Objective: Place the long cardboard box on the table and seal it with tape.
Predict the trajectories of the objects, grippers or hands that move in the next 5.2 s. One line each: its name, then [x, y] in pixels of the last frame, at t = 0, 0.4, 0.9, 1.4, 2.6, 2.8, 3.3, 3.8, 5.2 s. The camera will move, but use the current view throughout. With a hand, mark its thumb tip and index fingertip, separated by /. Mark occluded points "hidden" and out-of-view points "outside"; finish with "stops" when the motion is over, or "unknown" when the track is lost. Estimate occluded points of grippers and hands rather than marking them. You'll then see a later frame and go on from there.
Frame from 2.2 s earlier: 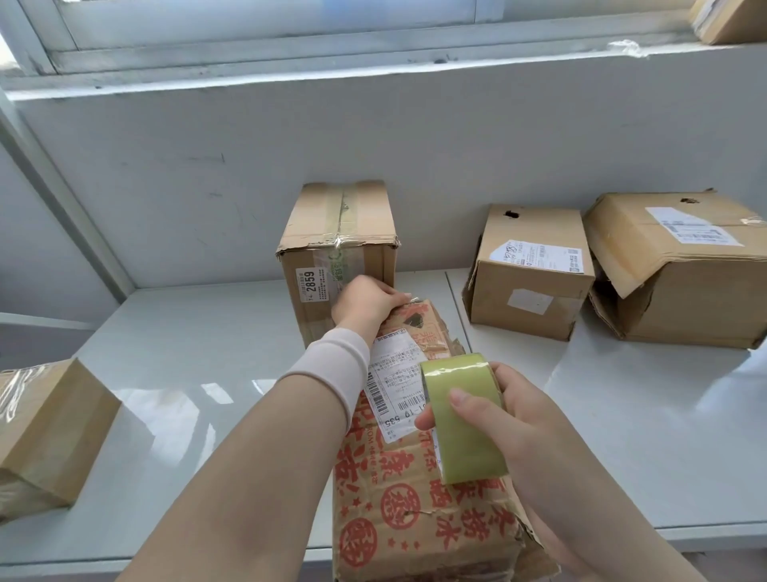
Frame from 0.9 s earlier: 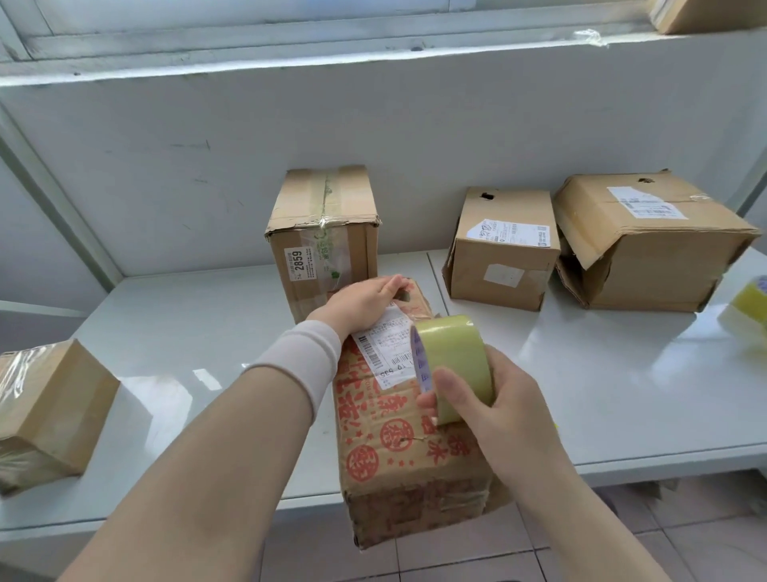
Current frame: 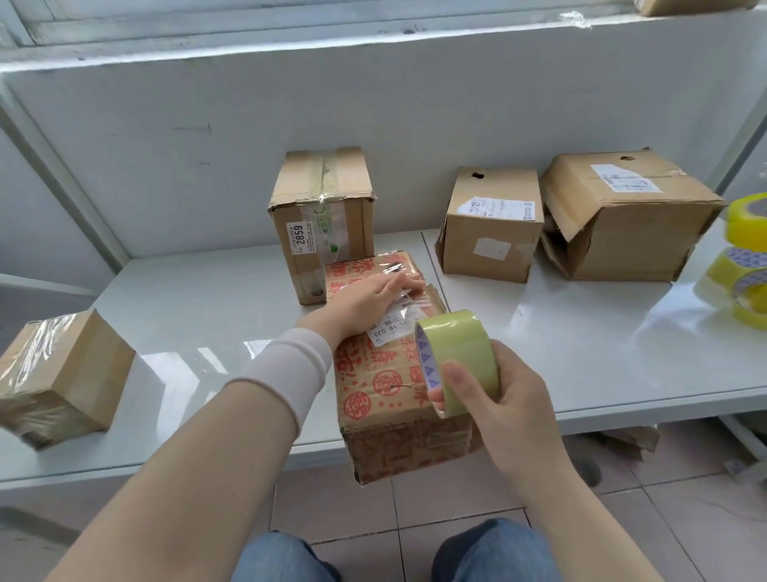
long cardboard box with red print: [393, 360] [396, 358] [397, 362] [400, 359] [399, 347] stops
pale yellow roll of clear packing tape: [457, 362] [487, 428] [497, 482] [470, 467] [459, 512] [460, 515] [458, 495] [454, 488] [468, 503]
yellow utility knife: hidden [510, 368] [510, 368] [510, 368] [510, 368] [510, 368] [510, 368] [508, 349] [465, 421]
left hand: [404, 274]/[423, 286] [418, 279]/[433, 283] [430, 306]/[454, 319] [444, 359]/[450, 323] [436, 386]/[449, 344] [409, 422]/[410, 424] [442, 437]/[447, 430] [435, 430]/[444, 440] [429, 429]/[452, 453]
right hand: [447, 370]/[441, 351] [478, 445]/[456, 413] [502, 470]/[476, 457] [453, 444]/[449, 458] [450, 457]/[440, 488] [459, 470]/[433, 497] [521, 375]/[529, 370] [510, 359]/[517, 344] [474, 415]/[469, 406]

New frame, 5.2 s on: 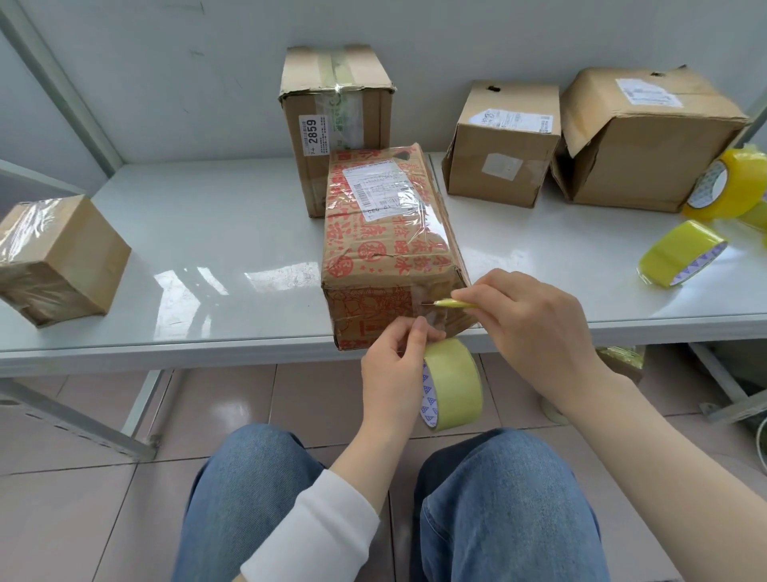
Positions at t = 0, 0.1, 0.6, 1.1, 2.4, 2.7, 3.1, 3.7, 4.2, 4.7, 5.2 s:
long cardboard box with red print: [389, 244] [389, 244] [389, 244] [389, 244] [389, 244] [389, 244] [389, 244] [389, 244] [389, 244] [389, 244] [403, 258]
pale yellow roll of clear packing tape: [451, 384] [449, 384] [433, 421] [393, 322] [413, 152] [417, 142] [418, 159] [429, 195] [427, 201] [438, 215] [425, 175]
yellow utility knife: [455, 304] [465, 304] [478, 247] [520, 246] [527, 263] stops
left hand: [419, 318]/[440, 340] [418, 318]/[438, 340] [417, 361]/[435, 379] [378, 238]/[399, 263] [409, 89]/[407, 103] [408, 65]/[404, 75] [402, 38]/[397, 49] [405, 93]/[399, 110] [404, 126]/[397, 139] [392, 138]/[385, 154] [384, 142]/[371, 153]
right hand: [465, 301]/[460, 296] [473, 304]/[473, 299] [452, 278]/[460, 235] [517, 259]/[513, 253] [404, 152]/[395, 149] [408, 131]/[398, 144] [394, 162]/[397, 155] [414, 122]/[403, 144] [404, 116]/[399, 146] [419, 127]/[417, 160] [405, 121]/[405, 154]

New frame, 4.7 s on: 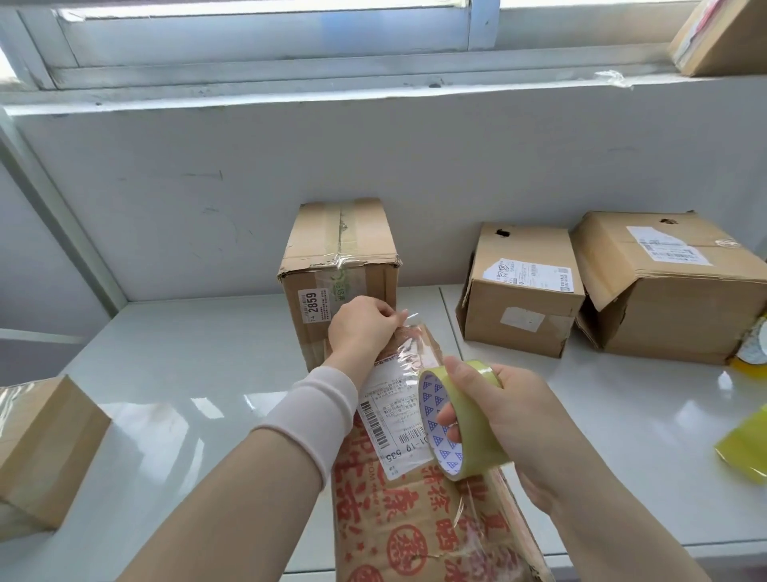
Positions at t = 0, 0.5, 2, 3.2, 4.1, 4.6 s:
long cardboard box with red print: [422, 480] [423, 478] [425, 476] [416, 487] [418, 544] [425, 578]
pale yellow roll of clear packing tape: [464, 419] [452, 406] [448, 402] outside outside outside
left hand: [404, 304]/[396, 317] [395, 306]/[381, 312] [411, 315]/[414, 334] [412, 325]/[412, 318] [461, 421]/[476, 398] [462, 431]/[469, 404]
right hand: [441, 353]/[441, 387] [424, 338]/[426, 376] [430, 362]/[421, 397] [536, 571]/[493, 537] outside outside

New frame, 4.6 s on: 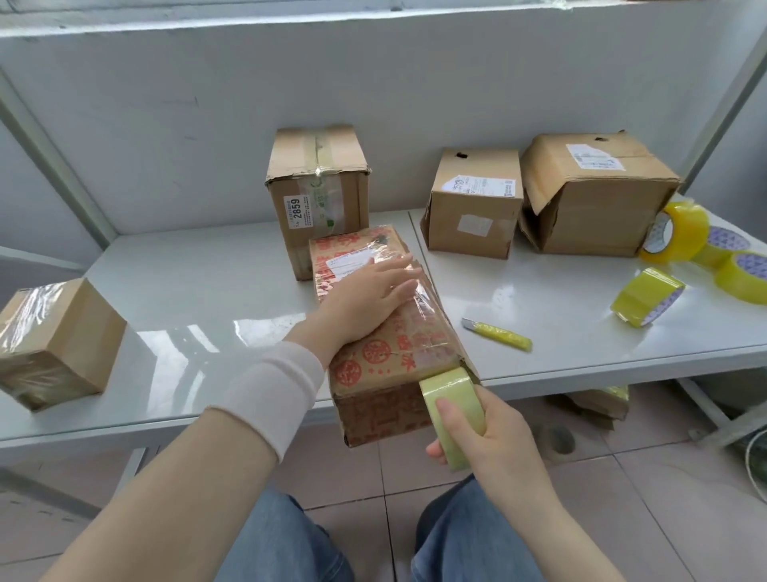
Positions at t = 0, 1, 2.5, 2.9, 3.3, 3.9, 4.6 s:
long cardboard box with red print: [383, 334] [393, 247] [363, 222] [367, 223] [379, 310] [375, 355] [381, 351]
pale yellow roll of clear packing tape: [455, 415] [429, 140] [419, 213] [421, 178] [368, 159] [329, 223] [374, 266]
left hand: [415, 280]/[423, 269] [347, 166]/[310, 178] [328, 111]/[320, 102] [355, 190]/[318, 149] [312, 201]/[293, 216] [300, 255]/[280, 265] [295, 259]/[276, 269]
right hand: [436, 392]/[432, 402] [394, 45]/[383, 94] [414, 211]/[409, 206] [414, 170]/[408, 165] [367, 131]/[360, 149] [326, 215]/[326, 217] [378, 235]/[369, 250]

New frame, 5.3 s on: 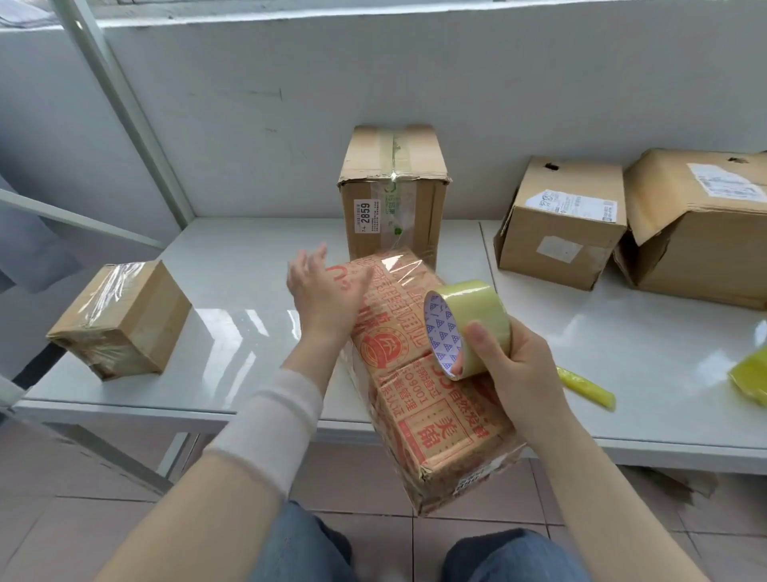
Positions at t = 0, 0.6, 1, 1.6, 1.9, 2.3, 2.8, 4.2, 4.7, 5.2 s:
long cardboard box with red print: [419, 374] [412, 355] [414, 356] [412, 354] [416, 353] [417, 359] [427, 372] [401, 267] [399, 270] [393, 255]
pale yellow roll of clear packing tape: [467, 329] [439, 304] [487, 388] [498, 468] [500, 468] [503, 464] [512, 372] [446, 126] [478, 165] [469, 254]
left hand: [374, 263]/[326, 245] [425, 419]/[399, 314] [442, 409]/[400, 316] [443, 407]/[402, 315] [444, 407]/[402, 314] [443, 424]/[412, 327] [388, 327]/[372, 332] [417, 217]/[383, 151] [417, 211]/[379, 149] [381, 238]/[374, 155]
right hand: [466, 326]/[456, 334] [427, 299]/[422, 301] [486, 340]/[472, 349] [501, 415]/[493, 446] [496, 418]/[499, 452] [494, 431]/[491, 449] [511, 280]/[490, 321] [442, 108]/[436, 123] [505, 105]/[475, 147] [473, 239]/[456, 250]

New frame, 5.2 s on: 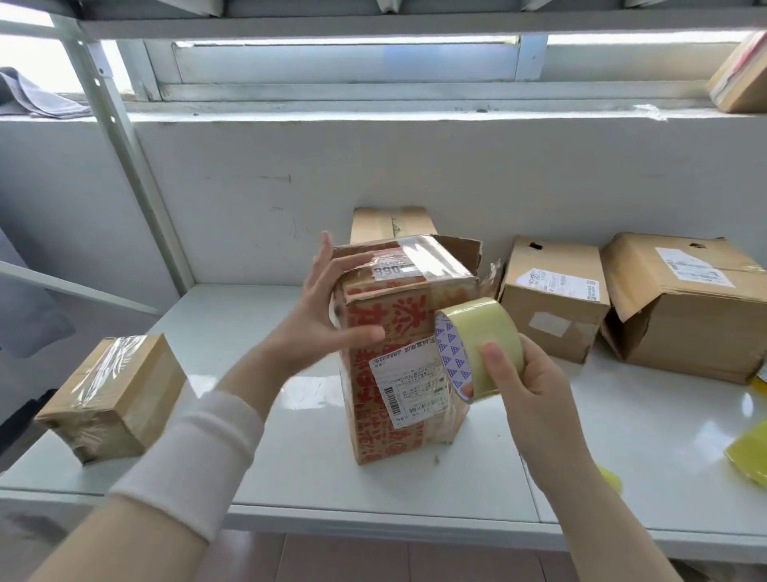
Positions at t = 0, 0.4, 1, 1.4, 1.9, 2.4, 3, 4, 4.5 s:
long cardboard box with red print: [405, 346] [443, 392] [440, 470] [442, 469] [438, 464] [427, 431] [426, 428] [421, 427] [428, 425]
pale yellow roll of clear packing tape: [478, 349] [484, 270] [417, 325] [428, 342] [448, 380] [455, 367] [475, 400] [543, 536] [530, 570]
left hand: [396, 332]/[387, 253] [388, 265]/[374, 261] [377, 336]/[360, 344] [376, 338]/[361, 345] [374, 338]/[360, 347] [362, 327]/[352, 339] [391, 347]/[359, 346] [393, 350]/[375, 349] [394, 345]/[371, 342]
right hand: [482, 336]/[466, 344] [503, 236]/[473, 244] [414, 322]/[406, 320] [420, 342]/[422, 340] [452, 361]/[438, 365] [467, 364]/[450, 363] [490, 368]/[470, 372] [552, 494]/[532, 499] [509, 513]/[518, 545]

